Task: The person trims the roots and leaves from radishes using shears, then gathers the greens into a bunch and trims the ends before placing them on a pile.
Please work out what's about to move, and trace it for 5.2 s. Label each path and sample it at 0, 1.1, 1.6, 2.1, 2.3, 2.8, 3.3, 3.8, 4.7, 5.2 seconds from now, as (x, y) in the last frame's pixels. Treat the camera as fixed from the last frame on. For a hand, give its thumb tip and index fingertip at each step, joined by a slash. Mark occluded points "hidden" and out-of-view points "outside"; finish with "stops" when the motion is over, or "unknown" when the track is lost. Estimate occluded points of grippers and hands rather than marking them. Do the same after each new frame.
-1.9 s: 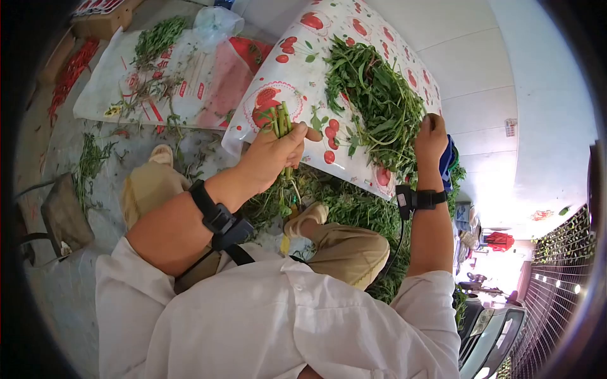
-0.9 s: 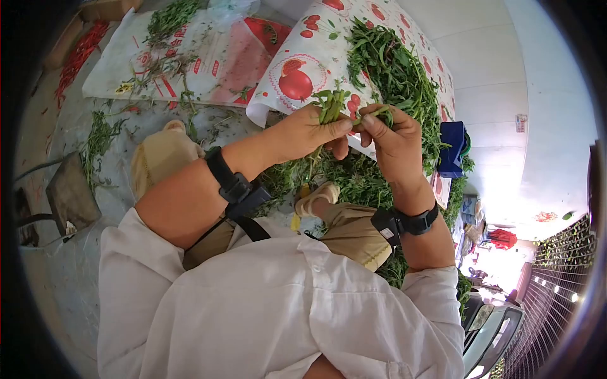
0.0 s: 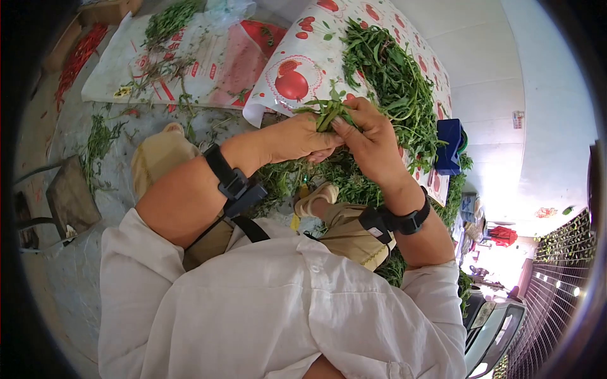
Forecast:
bunch of green stems: (319, 131) (325, 132) (320, 130) (318, 123) (315, 119) (306, 118) (304, 120) (295, 112) (309, 120) (308, 121)
leafy green stem: hidden hidden hidden (470, 97) (403, 91) (328, 104) (325, 112) (315, 115) hidden hidden
left hand: (343, 137)/(339, 149) (352, 129)/(344, 147) (346, 120)/(352, 133) (343, 113)/(349, 128) (339, 104)/(351, 113) (331, 96)/(349, 103) (325, 93)/(338, 108) (303, 68)/(310, 92) (332, 99)/(327, 117) (335, 99)/(331, 118)
right hand: (337, 123)/(334, 122) (391, 128)/(382, 126) (408, 116)/(409, 108) (459, 101)/(463, 93) (413, 110)/(419, 95) (345, 128)/(342, 108) (344, 137)/(337, 117) (344, 145)/(342, 128) (407, 119)/(402, 109) (466, 99)/(467, 91)

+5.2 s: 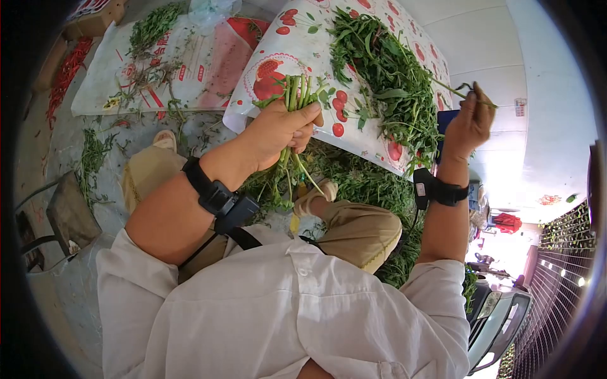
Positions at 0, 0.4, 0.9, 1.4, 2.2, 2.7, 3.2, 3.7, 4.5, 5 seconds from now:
bunch of green stems: (289, 131) (281, 128) (276, 127) (278, 127) (281, 129) (293, 140) (291, 140) (295, 136) (290, 128) (297, 121)
long green stem: (450, 89) (413, 109) (371, 118) (311, 144) (292, 134) hidden hidden hidden hidden hidden
left hand: (318, 103)/(315, 124) (308, 98)/(311, 116) (297, 93)/(303, 110) (286, 84)/(304, 92) (301, 95)/(318, 106) (317, 119)/(325, 132) (311, 113)/(327, 126) (325, 130)/(323, 142) (310, 100)/(311, 124) (325, 101)/(322, 125)
right hand: (470, 94)/(472, 85) (454, 115)/(451, 99) (411, 144)/(410, 127) (325, 194)/(321, 182) (338, 165)/(334, 147) (329, 113)/(324, 103) (325, 107)/(326, 102) (321, 110)/(324, 109) (411, 64)/(412, 62) (403, 59)/(407, 52)

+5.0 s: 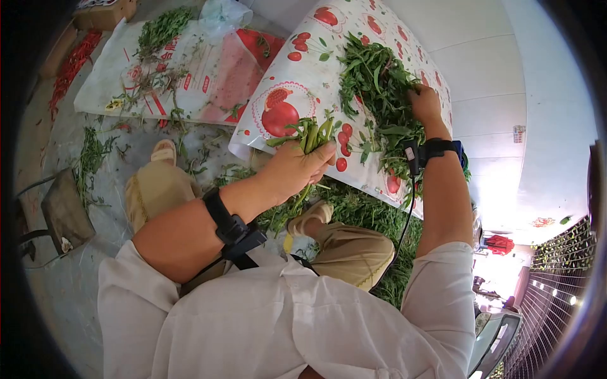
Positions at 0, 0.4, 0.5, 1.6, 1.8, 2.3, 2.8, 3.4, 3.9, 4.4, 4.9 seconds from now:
bunch of green stems: (305, 161) (305, 169) (303, 167) (288, 166) (288, 166) (284, 157) (294, 163) (297, 170) (300, 178) (302, 188) (308, 191)
branched leafy green stem: (410, 90) (459, 98) (463, 101) (331, 175) (327, 176) (338, 181) (306, 196) hidden hidden hidden hidden
left hand: (334, 144)/(329, 166) (334, 147)/(327, 169) (332, 147)/(325, 169) (307, 129)/(327, 134) (309, 132)/(323, 141) (295, 116)/(303, 135) (311, 129)/(314, 150) (314, 133)/(326, 142) (331, 162)/(332, 174) (336, 173)/(331, 189) (339, 179)/(335, 190)
right hand: (410, 92)/(414, 85) (463, 87)/(459, 88) (470, 91)/(466, 89) (336, 175)/(343, 169) (328, 177)/(337, 169) (381, 182)/(375, 173) (381, 170)/(382, 161) (318, 177)/(314, 174) (336, 159)/(336, 143) (394, 157)/(395, 151) (345, 183)/(337, 175)

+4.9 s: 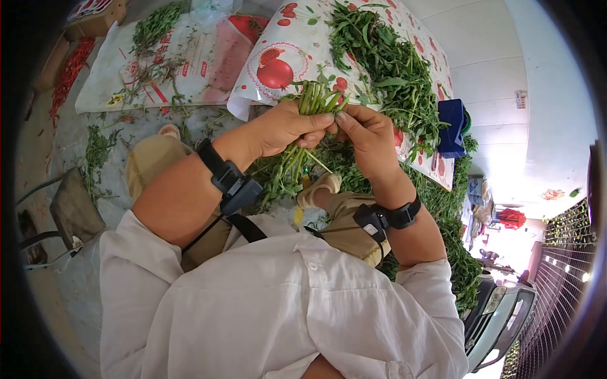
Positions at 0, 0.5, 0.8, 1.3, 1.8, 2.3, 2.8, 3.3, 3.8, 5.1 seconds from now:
short green stem: hidden hidden hidden hidden hidden (397, 104) (345, 123) (334, 108) (326, 106) hidden
left hand: (333, 111)/(331, 126) (333, 113)/(328, 128) (332, 119)/(331, 133) (334, 122)/(331, 132) (333, 117)/(331, 129) (331, 110)/(332, 122) (329, 108)/(338, 114) (330, 110)/(339, 111) (333, 115)/(338, 117) (327, 101)/(324, 120)
right hand: (340, 118)/(332, 114) (344, 117)/(345, 103) (342, 120)/(342, 112) (367, 141)/(364, 134) (371, 94)/(375, 94) (409, 103)/(409, 97) (354, 120)/(360, 103) (346, 101)/(356, 83) (337, 103)/(334, 99) (410, 104)/(410, 93)

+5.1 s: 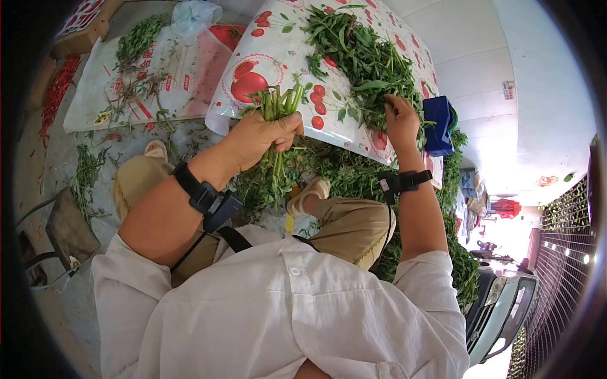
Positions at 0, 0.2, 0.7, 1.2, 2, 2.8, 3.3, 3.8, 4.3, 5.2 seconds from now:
bunch of green stems: (279, 133) (277, 131) (274, 134) (271, 133) (259, 128) (276, 145) (269, 160) (266, 152) (274, 150) (273, 146)
long leafy green stem: (389, 98) (405, 80) (451, 52) (436, 40) (350, 109) (303, 146) (290, 157) (286, 147) hidden hidden
left hand: (299, 114)/(299, 133) (299, 114)/(299, 132) (297, 115)/(297, 134) (293, 111)/(296, 130) (278, 100)/(287, 120) (300, 130)/(314, 123) (297, 149)/(320, 142) (292, 142)/(306, 144) (301, 138)/(303, 155) (301, 126)/(298, 142)
right hand: (391, 106)/(390, 94) (411, 92)/(413, 80) (437, 90)/(458, 73) (457, 132)/(476, 116) (435, 122)/(440, 112) (307, 128)/(316, 93) (299, 134)/(316, 108) (308, 120)/(313, 105) (305, 126)/(301, 108) (326, 118)/(322, 101)

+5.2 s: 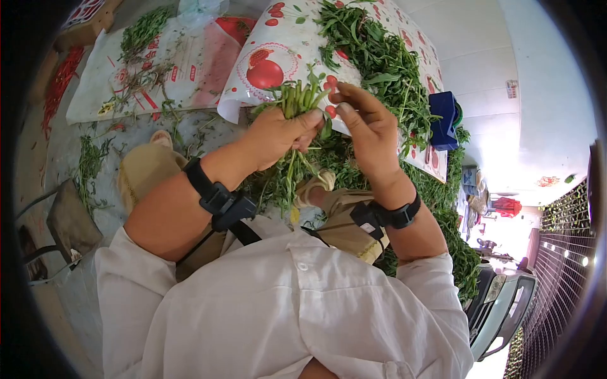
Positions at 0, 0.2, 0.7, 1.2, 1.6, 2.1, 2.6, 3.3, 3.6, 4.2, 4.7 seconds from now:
bunch of green stems: (292, 131) (293, 124) (296, 121) (293, 125) (285, 121) (280, 119) (280, 117) (288, 122) (291, 125) (295, 133) (296, 124)
curved green stem: hidden hidden (407, 96) (421, 86) (381, 84) (351, 115) (329, 131) hidden hidden hidden hidden
left hand: (321, 112)/(317, 127) (317, 104)/(312, 122) (321, 103)/(310, 122) (322, 107)/(324, 116) (313, 95)/(312, 110) (301, 86)/(316, 93) (294, 80)/(306, 93) (308, 95)/(313, 114) (317, 104)/(318, 122) (320, 111)/(313, 132) (322, 107)/(315, 125)
right hand: (345, 106)/(341, 89) (396, 95)/(397, 89) (408, 93)/(409, 95) (440, 80)/(435, 73) (409, 89)/(405, 82) (372, 118)/(367, 109) (343, 150)/(345, 139) (336, 105)/(331, 93) (321, 94)/(320, 92) (346, 107)/(345, 100) (390, 112)/(390, 106)

